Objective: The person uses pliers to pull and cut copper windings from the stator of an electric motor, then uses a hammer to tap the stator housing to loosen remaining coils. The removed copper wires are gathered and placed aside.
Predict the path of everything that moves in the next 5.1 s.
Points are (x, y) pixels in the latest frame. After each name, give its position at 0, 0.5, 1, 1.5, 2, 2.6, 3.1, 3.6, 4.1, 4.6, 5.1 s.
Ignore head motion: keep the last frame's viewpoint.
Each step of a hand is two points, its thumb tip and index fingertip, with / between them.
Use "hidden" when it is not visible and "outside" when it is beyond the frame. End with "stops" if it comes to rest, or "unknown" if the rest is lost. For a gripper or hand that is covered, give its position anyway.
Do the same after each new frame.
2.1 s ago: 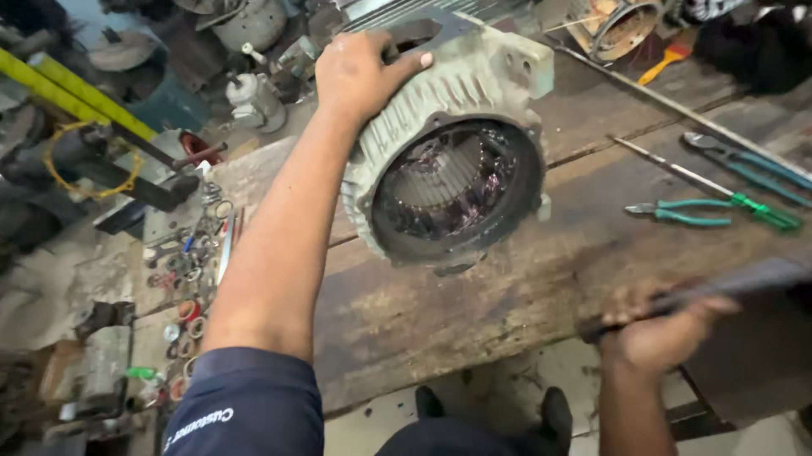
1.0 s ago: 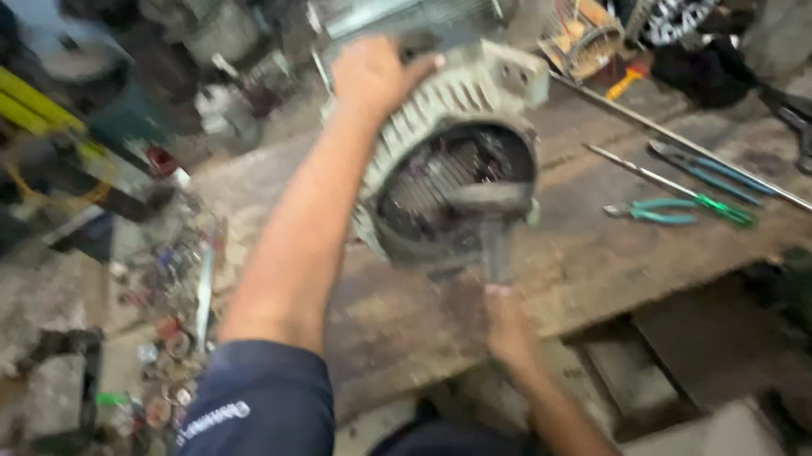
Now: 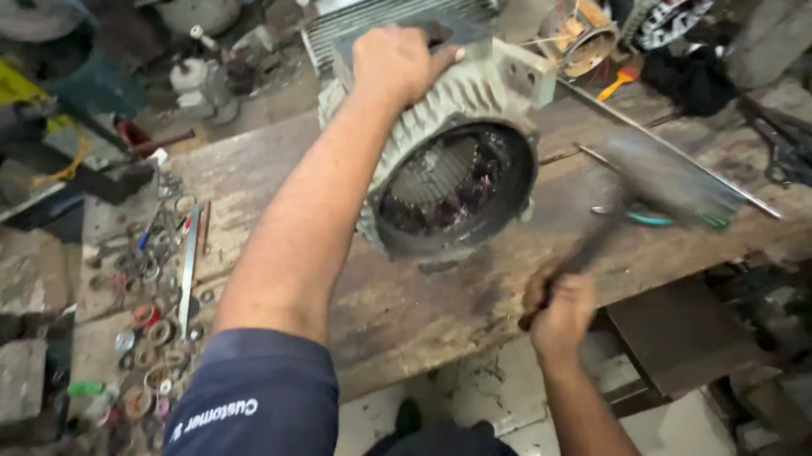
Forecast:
steel hammer: (615, 222) (634, 242) (741, 268) (554, 296) (474, 316) (483, 386) (574, 185) (532, 257) (504, 350) (508, 357) (521, 228)
left hand: (464, 48)/(432, 37) (487, 50)/(456, 50) (495, 44)/(462, 45) (503, 44)/(471, 42) (501, 47)/(470, 48) (498, 47)/(461, 49) (490, 50)/(452, 54) (480, 56)/(447, 58) (469, 53)/(443, 48) (473, 54)/(439, 55) (473, 51)/(435, 56)
right hand: (545, 282)/(529, 283) (564, 291)/(545, 295) (627, 326)/(605, 314) (569, 337)/(576, 337) (514, 340)/(532, 315) (544, 340)/(555, 323) (611, 253)/(618, 250) (581, 280)/(592, 262) (541, 350)/(558, 323) (550, 297)/(558, 288) (565, 259)/(566, 247)

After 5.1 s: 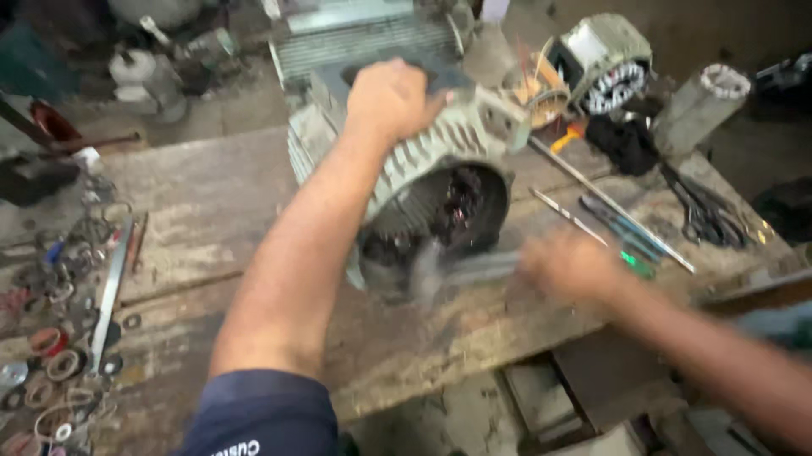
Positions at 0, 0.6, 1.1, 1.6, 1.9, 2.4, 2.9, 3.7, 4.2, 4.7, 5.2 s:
steel hammer: (480, 267) (471, 385) (503, 333) (479, 293) (476, 298) (478, 294) (431, 286) (517, 335) (526, 360) (510, 350) (425, 277)
left hand: (450, 99)/(412, 97) (445, 99)/(411, 93) (436, 182)/(370, 137) (386, 184)/(345, 150) (366, 183)/(325, 147) (393, 99)/(361, 58) (403, 114)/(366, 102) (414, 101)/(378, 87) (406, 96)/(370, 81) (405, 90)/(365, 77) (406, 86)/(364, 76)
right hand: (520, 300)/(521, 289) (516, 390)/(524, 364) (536, 359)/(538, 374) (517, 328)/(521, 332) (515, 322)/(515, 324) (503, 327)/(499, 347) (465, 333)/(451, 349) (499, 358)/(468, 341) (472, 353)/(452, 335) (451, 327)/(431, 315) (411, 307)/(394, 303)

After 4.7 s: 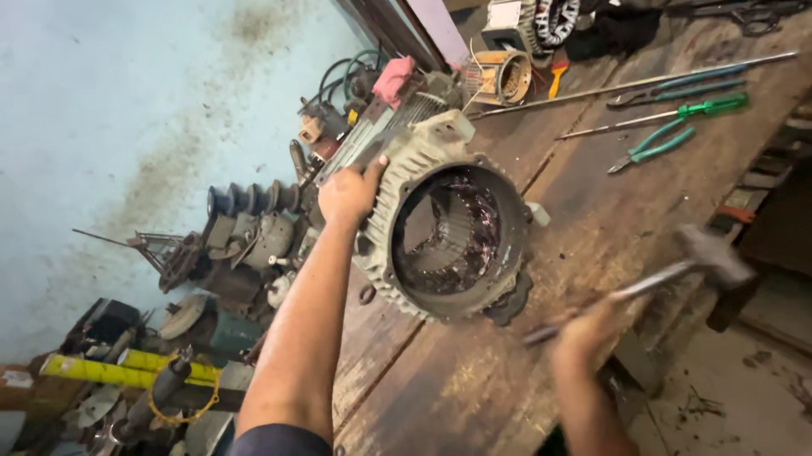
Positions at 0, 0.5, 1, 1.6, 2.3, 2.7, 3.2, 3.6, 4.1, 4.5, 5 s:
steel hammer: (662, 277) (521, 272) (485, 281) (648, 274) (501, 280) (467, 298) (563, 248) (571, 276) (739, 264) (749, 251) (588, 261)
left hand: (384, 160)/(363, 175) (384, 157)/(363, 175) (386, 158)/(365, 173) (386, 158)/(368, 168) (387, 159)/(369, 170) (386, 160)/(367, 170) (388, 159)/(368, 163) (389, 158)/(372, 167) (395, 157)/(378, 173) stops
right hand: (583, 298)/(558, 301) (529, 305)/(516, 312) (499, 320)/(492, 330) (589, 294)/(563, 303) (520, 314)/(505, 339) (519, 323)/(511, 341) (552, 304)/(542, 309) (564, 319)/(547, 336) (668, 292)/(633, 298) (652, 279)/(629, 293) (548, 315)/(549, 330)

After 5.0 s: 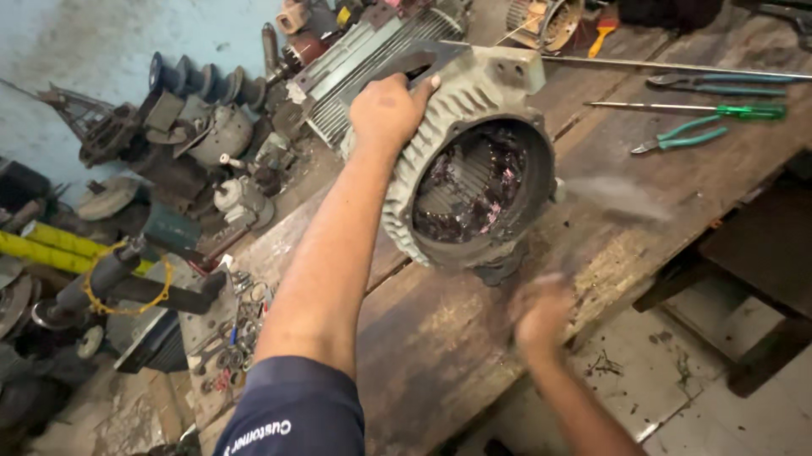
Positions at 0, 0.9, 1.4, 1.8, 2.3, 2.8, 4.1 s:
steel hammer: (590, 238) (651, 221) (638, 218) (628, 210) (632, 212) (605, 215) (668, 312)
large grey-green finned motor stator housing: (457, 155) (455, 125) (455, 125) (455, 125) (455, 125) (455, 125) (447, 144)
left hand: (435, 80)/(404, 92) (435, 148)/(423, 153) (459, 236)/(455, 233) (448, 218)/(446, 222) outside (486, 379)/(468, 387) (453, 86)/(423, 67)
right hand: (538, 280)/(533, 292) (663, 269)/(676, 284) (670, 244)/(692, 255) (666, 242)/(680, 248) (666, 241)/(668, 237) (647, 239)/(647, 230) (753, 365)/(743, 321)

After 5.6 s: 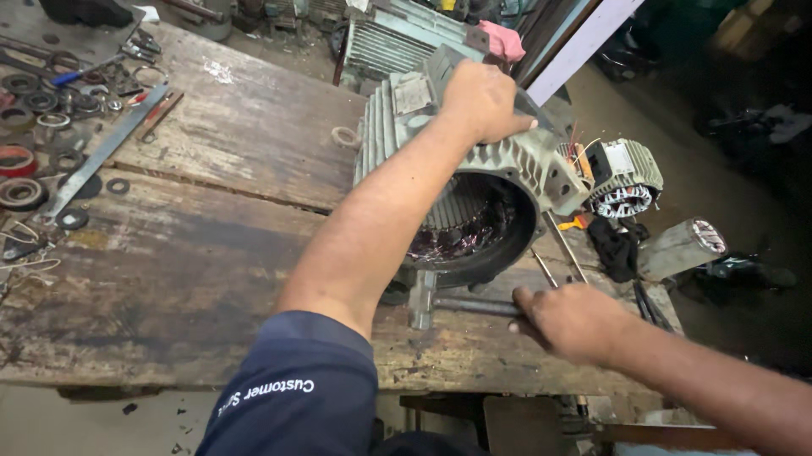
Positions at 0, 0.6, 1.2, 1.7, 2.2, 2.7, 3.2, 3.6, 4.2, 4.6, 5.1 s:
steel hammer: (469, 305) (450, 332) (480, 370) (435, 409) (452, 394) (457, 398) (439, 399) (446, 400) (513, 254) (455, 397) (442, 355)
large grey-green finned motor stator housing: (463, 171) (460, 175) (458, 175) (457, 176) (459, 176) (459, 176) (460, 175) (460, 174) (457, 174) (451, 176) (432, 182)
left hand: (532, 126)/(492, 106) (528, 130)/(489, 111) (528, 132)/(490, 113) (528, 133)/(489, 117) (527, 134)/(488, 115) (527, 132)/(489, 114) (526, 132)/(490, 113) (524, 134)/(487, 117) (523, 133)/(487, 115) (515, 137)/(481, 119) (496, 132)/(464, 110)
right hand: (507, 336)/(529, 317) (525, 325)/(519, 312) (521, 397)/(534, 375) (496, 410)/(502, 387) (533, 362)/(548, 356) (505, 414)/(514, 395) (497, 410)/(495, 383) (526, 386)/(531, 367) (570, 332)/(572, 322) (499, 445)/(498, 420) (459, 399)/(448, 414)

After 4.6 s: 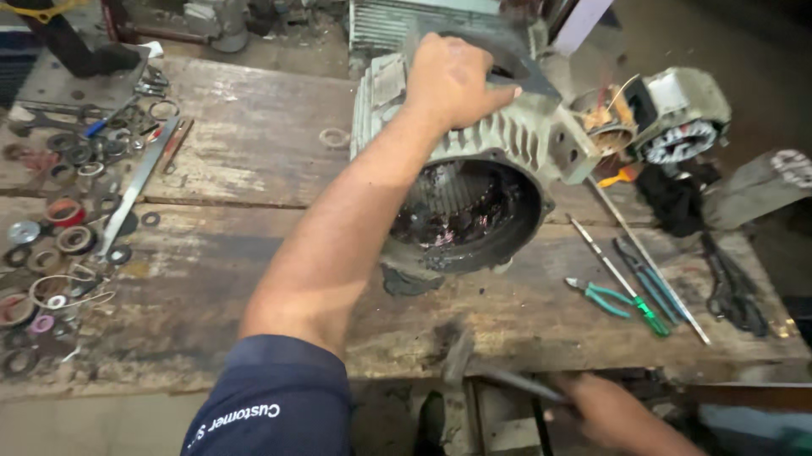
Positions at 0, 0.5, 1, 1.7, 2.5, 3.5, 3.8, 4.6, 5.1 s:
steel hammer: (497, 375) (481, 334) (476, 309) (590, 369) (548, 322) (626, 387) (539, 306) (448, 287) (430, 286)
large grey-green finned motor stator housing: (463, 149) (462, 160) (461, 163) (456, 166) (454, 166) (456, 170) (460, 169) (459, 158) (467, 149)
left hand: (517, 97)/(478, 84) (492, 97)/(455, 79) (508, 99)/(468, 85) (507, 96)/(468, 82) (505, 98)/(464, 86) (515, 100)/(481, 81) (517, 103)/(487, 83) (532, 100)/(493, 83) (540, 108)/(502, 96)
right hand: (547, 422)/(546, 396) (501, 377)/(492, 391) (481, 352)/(452, 352) (522, 380)/(481, 367) (498, 356)/(473, 358) (523, 380)/(498, 375) (505, 349)/(486, 351) (456, 330)/(475, 320) (458, 343)/(473, 338)

